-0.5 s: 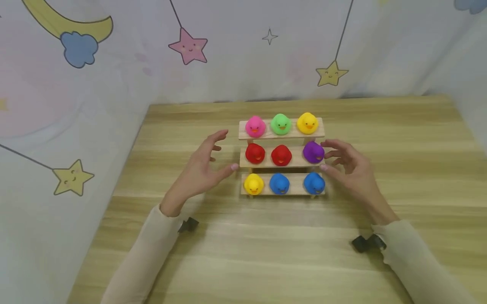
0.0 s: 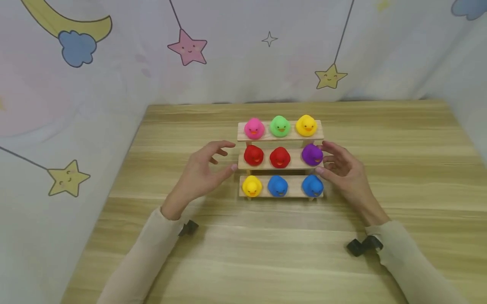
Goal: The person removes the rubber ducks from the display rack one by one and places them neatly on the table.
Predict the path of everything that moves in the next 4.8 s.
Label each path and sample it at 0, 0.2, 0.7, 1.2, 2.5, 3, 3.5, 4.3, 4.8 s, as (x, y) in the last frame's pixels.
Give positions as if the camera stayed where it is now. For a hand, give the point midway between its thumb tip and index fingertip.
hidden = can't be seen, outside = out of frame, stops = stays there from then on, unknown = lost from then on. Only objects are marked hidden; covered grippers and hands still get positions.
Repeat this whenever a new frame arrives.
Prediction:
yellow rubber duck: (252, 186) (252, 186) (252, 186) (253, 186) (214, 166) (204, 164) (195, 161) stops
left hand: (231, 157) (236, 162) (249, 187) (249, 188) (208, 166) (200, 163) (191, 160) (194, 156) (238, 172)

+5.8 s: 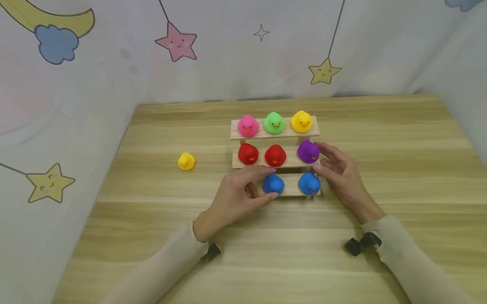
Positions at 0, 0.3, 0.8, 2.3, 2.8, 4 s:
blue rubber duck: (274, 184) (274, 185) (275, 185) (208, 148) (201, 148) (203, 159)
left hand: (271, 185) (271, 187) (273, 187) (202, 148) (195, 145) (200, 157)

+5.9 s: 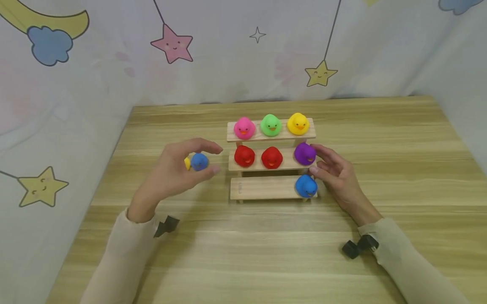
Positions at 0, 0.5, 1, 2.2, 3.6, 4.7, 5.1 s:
blue rubber duck: (306, 187) (306, 187) (306, 187) (306, 187) (288, 180) (211, 138) (209, 141)
left hand: (216, 161) (237, 175) (265, 187) (301, 189) (281, 181) (203, 138) (203, 137)

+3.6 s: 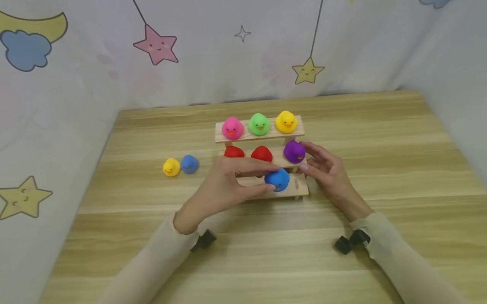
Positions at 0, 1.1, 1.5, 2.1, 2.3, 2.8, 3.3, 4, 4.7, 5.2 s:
blue rubber duck: (277, 179) (198, 140) (196, 143) (205, 153) (208, 155) (208, 160) stops
left hand: (271, 180) (190, 140) (190, 139) (202, 147) (203, 150) (203, 157) (204, 159) (202, 152) (222, 155) (234, 156)

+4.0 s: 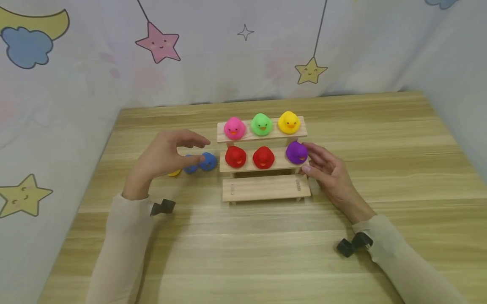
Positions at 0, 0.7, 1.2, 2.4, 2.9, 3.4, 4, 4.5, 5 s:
red rubber duck: (236, 157) (236, 157) (236, 157) (201, 167) (173, 169) (166, 181) (169, 185) stops
left hand: (203, 152) (224, 155) (236, 156) (195, 169) (169, 170) (162, 181) (165, 185) stops

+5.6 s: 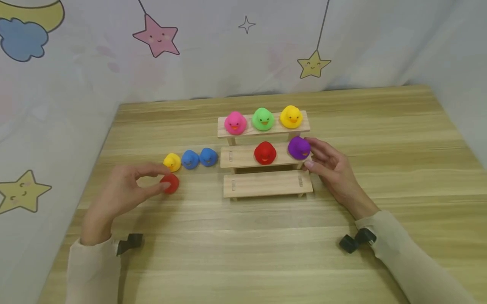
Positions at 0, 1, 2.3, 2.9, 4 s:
left hand: (169, 179) (212, 155) (252, 152) (264, 152) (266, 158)

